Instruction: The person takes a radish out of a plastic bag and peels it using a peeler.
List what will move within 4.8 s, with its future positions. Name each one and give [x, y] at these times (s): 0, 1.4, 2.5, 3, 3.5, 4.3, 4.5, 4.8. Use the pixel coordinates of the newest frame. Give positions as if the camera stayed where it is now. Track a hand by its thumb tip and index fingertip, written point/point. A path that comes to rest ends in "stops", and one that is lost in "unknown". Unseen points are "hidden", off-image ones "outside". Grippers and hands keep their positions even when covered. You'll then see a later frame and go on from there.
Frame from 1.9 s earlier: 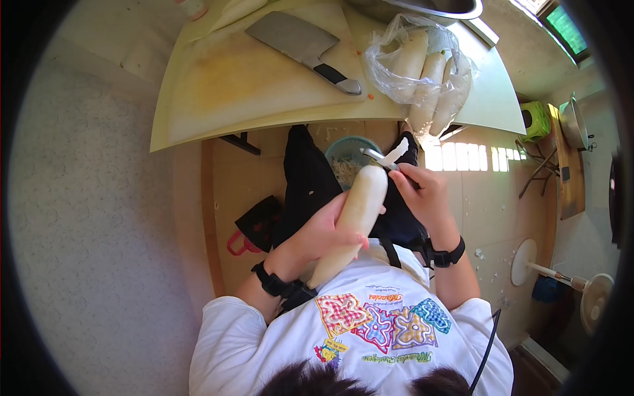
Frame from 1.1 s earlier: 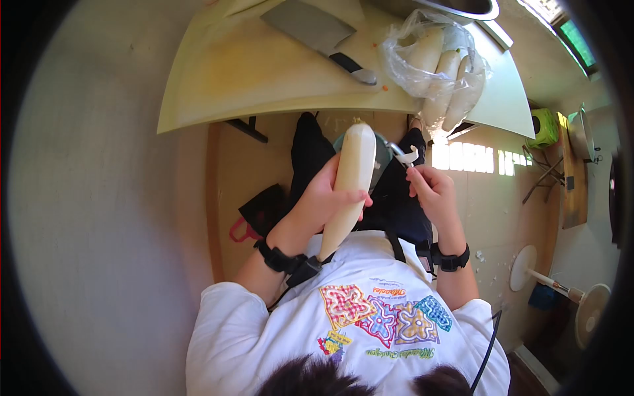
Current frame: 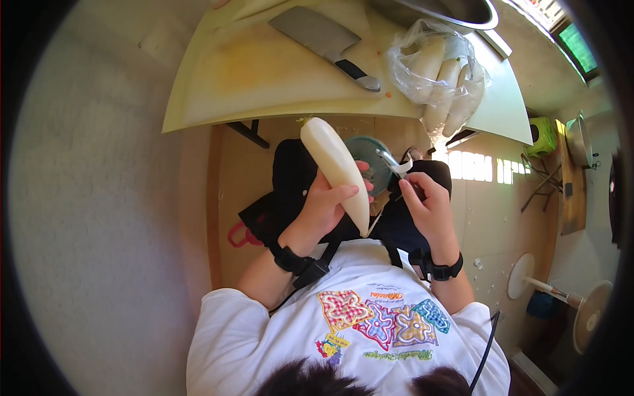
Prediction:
white daikon radish: [342, 172] [357, 179] [361, 191] [361, 194] [363, 198] [364, 201] [365, 207] [366, 209]
metal vegetable peeler: [401, 173] [389, 191] [383, 193] [382, 190] [384, 187] [389, 183] [396, 177] [402, 167]
left hand: [353, 187]/[349, 152] [357, 196]/[361, 160] [358, 211]/[370, 179] [360, 211]/[371, 185] [363, 213]/[373, 187] [361, 217]/[372, 188] [364, 222]/[374, 190] [366, 226]/[375, 190]
right hand: [402, 184]/[405, 184] [398, 201]/[398, 185] [393, 201]/[389, 186] [392, 198]/[390, 184] [394, 193]/[394, 180] [396, 188]/[398, 175] [403, 184]/[404, 171] [408, 177]/[412, 164]

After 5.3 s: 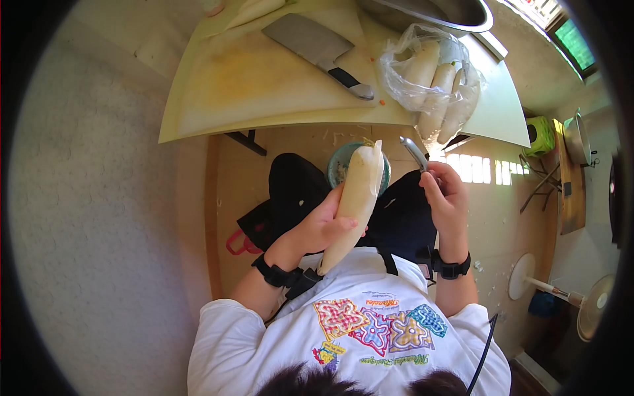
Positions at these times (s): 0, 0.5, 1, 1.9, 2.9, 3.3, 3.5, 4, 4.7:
white daikon radish: [357, 201] [355, 206] [342, 192] [351, 195] [352, 204] [350, 205] [353, 212] stops
metal vegetable peeler: [420, 159] [412, 154] [410, 153] [370, 203] [374, 197] [375, 197] [381, 189] [388, 182] [404, 165]
left hand: [355, 223]/[362, 182] [354, 227]/[362, 184] [347, 207]/[350, 172] [351, 211]/[356, 180] [355, 216]/[359, 195] [355, 216]/[358, 192] [357, 221]/[361, 193] [361, 228]/[364, 194] [359, 230]/[357, 192]
right hand: [418, 178]/[423, 163] [398, 170]/[400, 166] [406, 169]/[415, 148] [380, 210]/[378, 196] [379, 206]/[382, 193] [378, 206]/[382, 192] [384, 198]/[389, 186] [391, 189]/[397, 178] [410, 174]/[405, 176]

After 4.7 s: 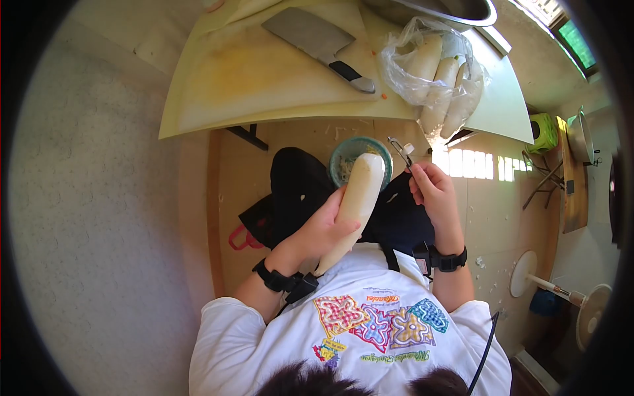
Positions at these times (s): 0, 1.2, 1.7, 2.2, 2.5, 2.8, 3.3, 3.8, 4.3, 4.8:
white daikon radish: [357, 207] [358, 198] [366, 188] [369, 187] [367, 187] [365, 188] [371, 193] [374, 187] [374, 188] [377, 197]
metal vegetable peeler: [406, 159] [407, 182] [433, 173] [444, 198] [447, 193] [429, 197] [403, 183] [397, 186] stops
left hand: [360, 226]/[359, 187] [359, 224]/[362, 173] [370, 208]/[370, 163] [373, 208]/[371, 164] [375, 203]/[370, 162] [373, 204]/[369, 165] [387, 214]/[376, 169] [391, 212]/[370, 160] [390, 214]/[370, 160] [390, 224]/[374, 168]
right hand: [412, 169]/[407, 171] [408, 189]/[411, 177] [440, 187]/[445, 181] [460, 186]/[465, 190] [480, 168]/[474, 182] [472, 148]/[471, 172] [449, 137]/[450, 166] [442, 134]/[442, 165] stops

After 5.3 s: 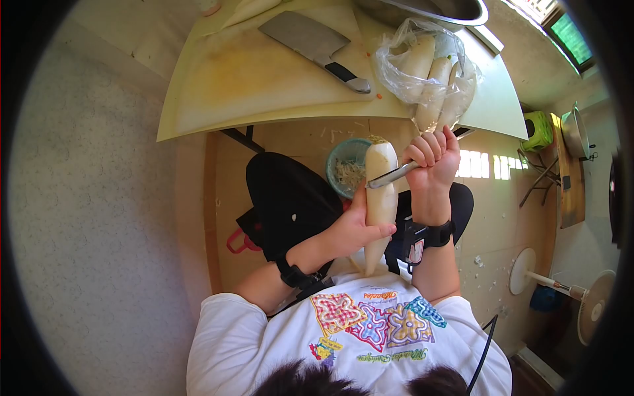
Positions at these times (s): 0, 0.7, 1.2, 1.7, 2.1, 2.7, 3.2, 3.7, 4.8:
white daikon radish: [381, 200] [391, 215] [389, 210] [370, 194] [366, 190] [361, 195] [364, 198] [374, 187] [381, 193]
metal vegetable peeler: [398, 173] [407, 156] [425, 144] [440, 157] [417, 162] [432, 160] [424, 199] [393, 188] [396, 188]
left hand: [393, 229]/[380, 177] [397, 243]/[388, 185] [396, 243]/[388, 183] [382, 227]/[370, 171] [377, 220]/[363, 162] [373, 222]/[361, 167] [372, 226]/[364, 169] [387, 214]/[362, 157] [392, 223]/[368, 165]
right hand: [445, 126]/[445, 153] [457, 118]/[454, 144] [485, 110]/[478, 138] [503, 116]/[491, 151] [386, 156]/[404, 162] [402, 163]/[419, 164] [480, 120]/[478, 159] [449, 140]/[443, 168] [450, 137]/[446, 164]

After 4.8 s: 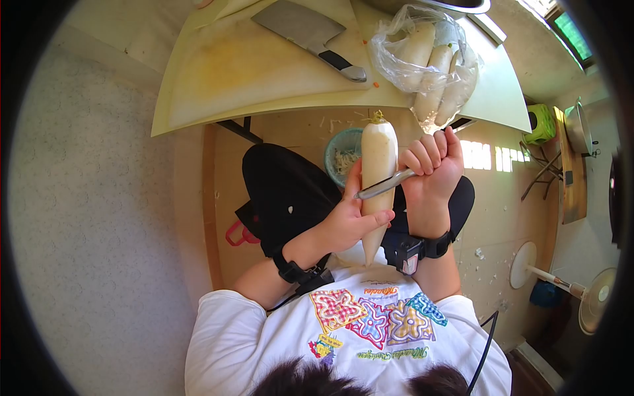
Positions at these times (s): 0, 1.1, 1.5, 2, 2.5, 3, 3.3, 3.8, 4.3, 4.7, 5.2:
white daikon radish: [377, 186] [384, 193] [385, 193] [384, 197] [385, 198] [394, 206] [387, 202] [363, 189] [369, 190] [366, 188] [345, 181]
metal vegetable peeler: [393, 181] [408, 165] [409, 163] [414, 159] [416, 157] [442, 142] [444, 144] [414, 184] [391, 187] [389, 184] [381, 181]
left hand: [388, 217]/[364, 156] [393, 225]/[371, 160] [394, 227]/[374, 161] [393, 229]/[374, 163] [394, 228]/[374, 163] [394, 244]/[390, 179] [389, 234]/[378, 172] [373, 211]/[361, 161] [380, 214]/[366, 159] [377, 212]/[361, 157] [343, 182]/[341, 153]
right hand: [450, 128]/[446, 156] [466, 121]/[461, 147] [467, 120]/[462, 147] [472, 118]/[468, 145] [472, 117]/[467, 144] [497, 122]/[490, 144] [501, 124]/[494, 147] [465, 128]/[464, 153] [442, 132]/[438, 161] [443, 134]/[437, 159] [417, 156]/[405, 165]

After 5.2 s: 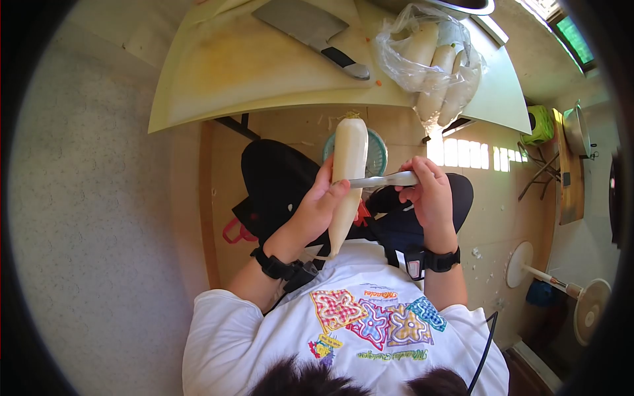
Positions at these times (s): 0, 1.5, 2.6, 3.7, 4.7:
white daikon radish: [347, 180] [353, 190] [355, 196] [357, 200] [361, 193]
metal vegetable peeler: [383, 180] [369, 202] [384, 186] [406, 164] [424, 153]
left hand: [345, 181]/[343, 151] [359, 218]/[358, 170] [360, 223]/[359, 174] [359, 228]/[360, 177] [361, 228]/[360, 172]
right hand: [420, 156]/[408, 164] [376, 209]/[377, 199] [388, 195]/[390, 187] [410, 173]/[412, 170] [399, 164]/[399, 162]

